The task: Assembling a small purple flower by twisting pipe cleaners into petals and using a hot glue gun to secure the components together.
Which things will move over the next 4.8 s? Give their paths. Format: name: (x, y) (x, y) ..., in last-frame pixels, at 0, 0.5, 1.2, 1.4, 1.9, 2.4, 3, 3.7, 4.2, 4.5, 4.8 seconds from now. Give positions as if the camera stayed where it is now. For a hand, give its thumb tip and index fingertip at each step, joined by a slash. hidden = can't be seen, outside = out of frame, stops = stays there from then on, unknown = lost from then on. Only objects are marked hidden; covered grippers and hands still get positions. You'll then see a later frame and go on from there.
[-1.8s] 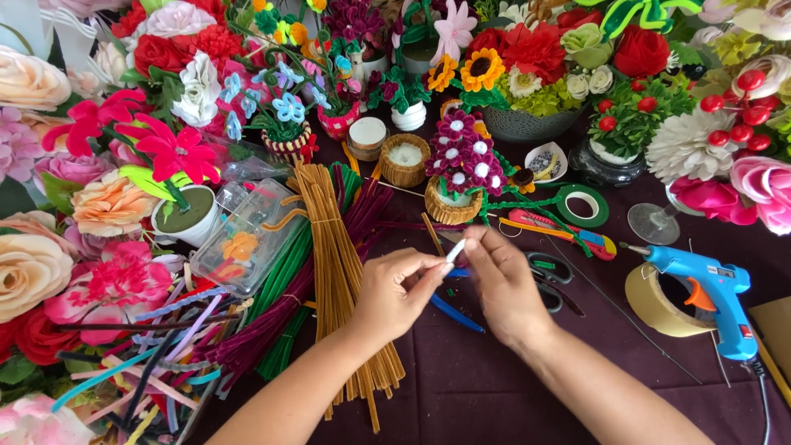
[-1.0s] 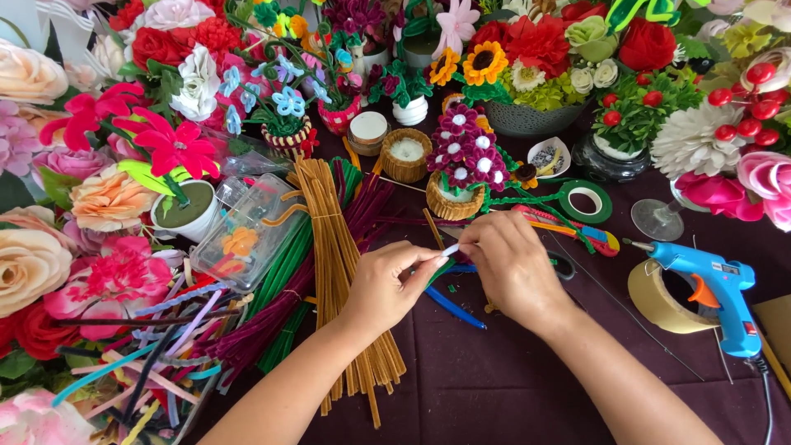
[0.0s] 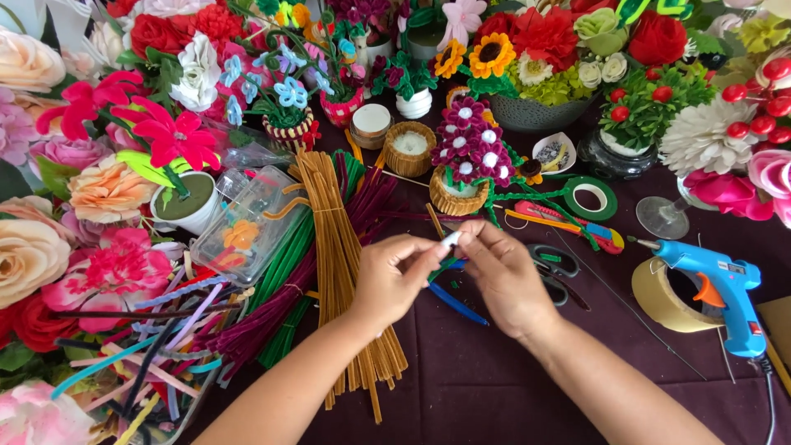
white pipe cleaner: (447, 242) (448, 248) (440, 239) (440, 242) (451, 246) (397, 253) (390, 255) (405, 262) (407, 257) (405, 272) (402, 275)
blue-handled cutting pliers: (450, 297) (450, 297) (450, 297) (450, 297) (450, 297) (450, 297) (434, 282) (442, 248) stops
purple pipe cleaner flower with green stem: (447, 265) (447, 265) (447, 265) (447, 265) (436, 269) (429, 271) (456, 244) stops
left hand: (441, 252)/(446, 250) (444, 253)/(449, 250) (436, 247)/(440, 241) (435, 250)/(441, 243) (446, 254)/(452, 250) (412, 227)/(418, 218) (406, 225)/(409, 209) (417, 230)/(418, 215) (417, 232)/(419, 218) (422, 235)/(423, 220) (422, 234)/(425, 221)
right hand: (461, 236)/(454, 237) (460, 242)/(457, 236) (463, 234)/(455, 225) (455, 241)/(448, 232) (455, 241)/(449, 246) (442, 262)/(445, 263) (441, 315)/(454, 274) (447, 271)/(443, 234) (440, 263)/(436, 237) (443, 266)/(441, 245) (444, 265)/(442, 253)

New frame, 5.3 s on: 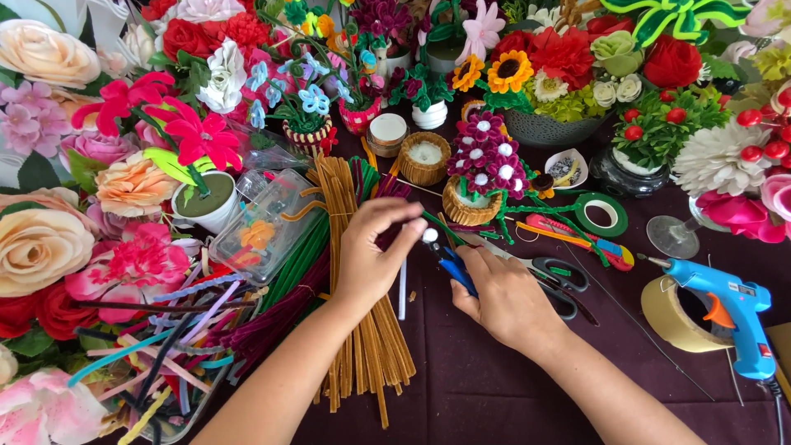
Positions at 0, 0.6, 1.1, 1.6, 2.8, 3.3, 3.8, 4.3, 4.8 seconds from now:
small white pipe cleaner ball: (430, 235) hidden hidden (455, 255) (451, 256) (457, 270) (457, 272) (450, 257) (456, 275)
blue-handled cutting pliers: (454, 266) (443, 309) (451, 315) stops
left hand: (421, 221)/(420, 203) (425, 255)/(421, 241) (417, 251)/(419, 249) (455, 254)/(457, 245) (452, 262)/(448, 261) (452, 275)/(464, 247) (453, 278)/(467, 247) (457, 267)/(439, 208) (458, 281)/(451, 229)
right hand: (451, 282)/(461, 253) (441, 329)/(459, 291) (449, 286)/(446, 275) (452, 262)/(454, 252) (463, 256)/(454, 257) (460, 282)/(461, 283) (458, 269)/(453, 283) (470, 277)/(466, 255) (462, 275)/(452, 267)

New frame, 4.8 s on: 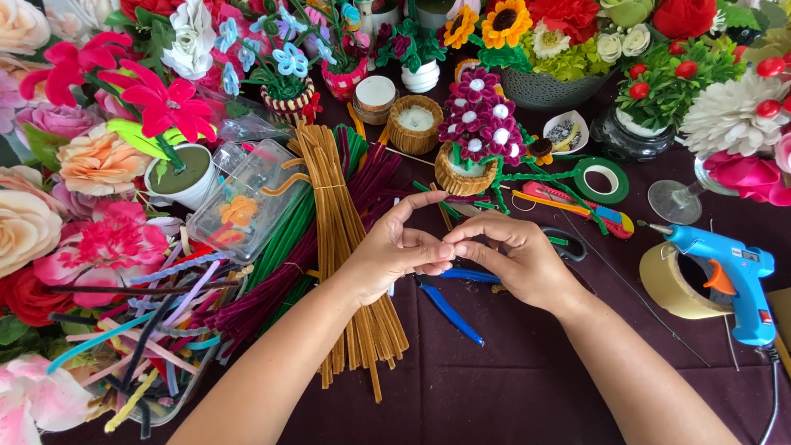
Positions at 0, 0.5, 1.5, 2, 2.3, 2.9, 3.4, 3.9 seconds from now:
small white pipe cleaner ball: (450, 248) (458, 261) stops
purple pipe cleaner flower with green stem: (449, 209) (449, 209) (465, 228) (470, 228) (451, 241) (434, 227) (409, 207) (415, 208)
blue hot glue gun: (734, 265) (734, 265) (734, 265) (734, 265) (735, 264) (655, 259) (522, 243) (498, 249)
left hand: (451, 255)/(443, 200) (453, 271)/(453, 204) (459, 216)/(476, 210) (451, 232)/(456, 210) (440, 243)/(444, 219) (431, 228)/(433, 210) (417, 214)/(417, 204) (418, 216)/(418, 203)
right hand: (455, 249)/(444, 241) (452, 265)/(444, 257) (498, 236)/(492, 231) (748, 295)/(780, 298) (738, 294)/(754, 300) (644, 294)/(626, 282) (512, 273)/(513, 241) (496, 282)/(503, 242)

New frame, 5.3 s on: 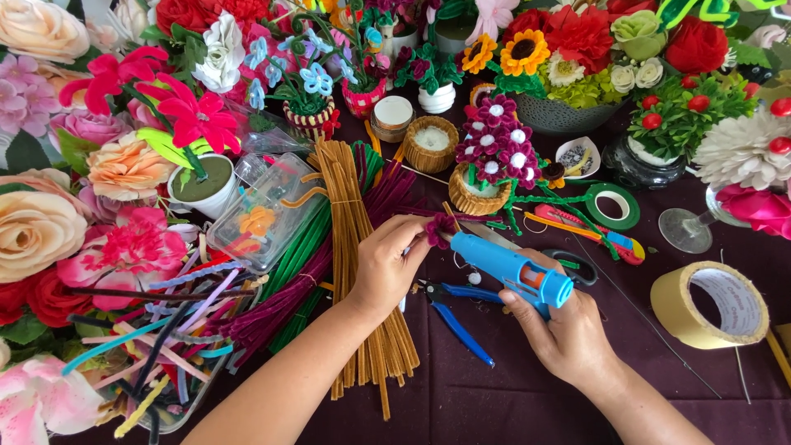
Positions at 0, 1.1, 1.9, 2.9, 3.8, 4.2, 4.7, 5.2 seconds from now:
small white pipe cleaner ball: (475, 278) (475, 278) (475, 278) (475, 278) (468, 275) (473, 280) (469, 284) (447, 231)
blue hot glue gun: (513, 269) (517, 269) (579, 268) (724, 283) stops
right hand: (507, 299)/(513, 272) (509, 299)/(521, 274) (581, 273)/(541, 278) (718, 282)/(757, 348) (475, 277)/(475, 274) (481, 277)/(470, 276) (478, 283)/(466, 281) (457, 225)/(450, 227)

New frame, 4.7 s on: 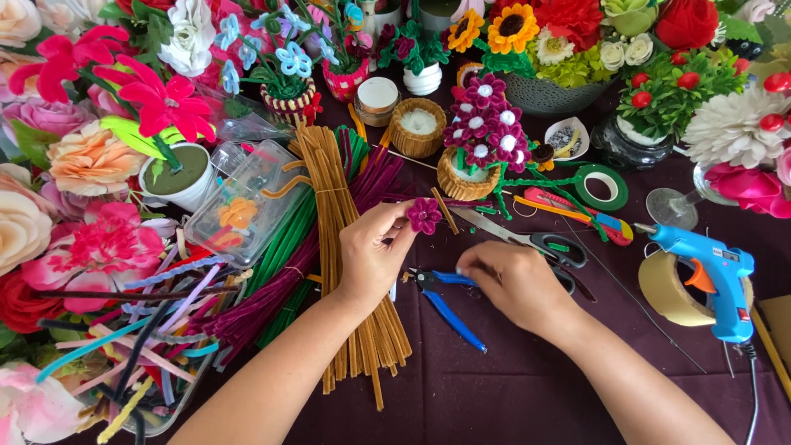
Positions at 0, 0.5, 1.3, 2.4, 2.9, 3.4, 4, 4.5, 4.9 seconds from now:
small white pipe cleaner ball: (460, 271) (436, 219) (418, 215) (401, 200) (406, 207) (404, 208) (411, 179) (381, 179) (347, 163)
purple pipe cleaner flower with green stem: (424, 215) (426, 218) (421, 214) (405, 201) (408, 207) (409, 207) (413, 182) (382, 182) (352, 167)
left hand: (419, 217)/(423, 203) (420, 216)/(426, 203) (416, 213)/(420, 202) (406, 210)/(400, 189) (413, 214)/(407, 195) (414, 212)/(408, 196) (420, 208)/(417, 200) (398, 193)/(394, 188) (370, 176)/(366, 169)
right hand: (468, 268)/(457, 268) (446, 212)/(438, 214) (439, 210)/(433, 211) (493, 377)/(530, 400) (479, 216)/(456, 193) (456, 223)/(422, 200) (423, 221)/(414, 253) (403, 238)/(390, 259) (423, 222)/(418, 206)

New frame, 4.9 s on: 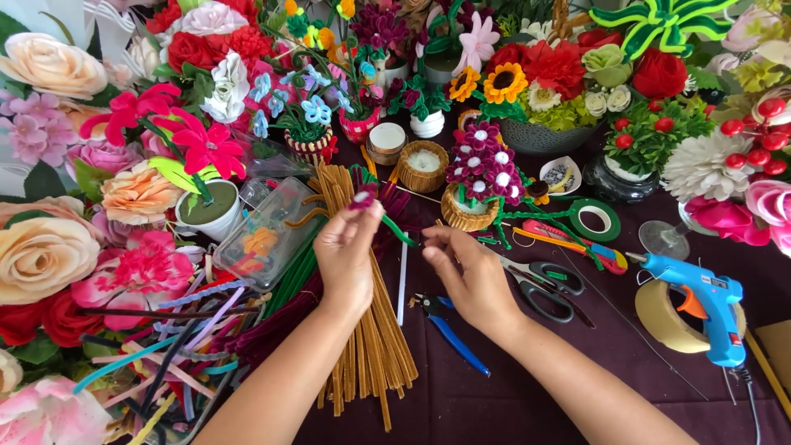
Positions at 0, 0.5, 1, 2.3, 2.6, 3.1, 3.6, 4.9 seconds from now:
small white pipe cleaner ball: (361, 197) (382, 210) (387, 210) hidden hidden hidden hidden hidden
purple pipe cleaner flower with green stem: (365, 200) (386, 211) (391, 211) (406, 269) stops
purple pipe cleaner piece: hidden hidden hidden hidden hidden (422, 200) (423, 198) (470, 216)
left hand: (380, 208)/(377, 202) (399, 221)/(396, 215) (404, 221)/(400, 215) (375, 216)/(379, 206) (376, 241)/(378, 238) (395, 242)/(376, 241) (407, 220)/(413, 208) (406, 217)/(433, 224)
right hand: (428, 250)/(423, 235) (410, 258)/(398, 262) (410, 260)/(403, 258) (436, 235)/(430, 231) (423, 229)/(422, 228) (427, 205)/(421, 199) (425, 193)/(421, 192) (469, 218)/(471, 214)

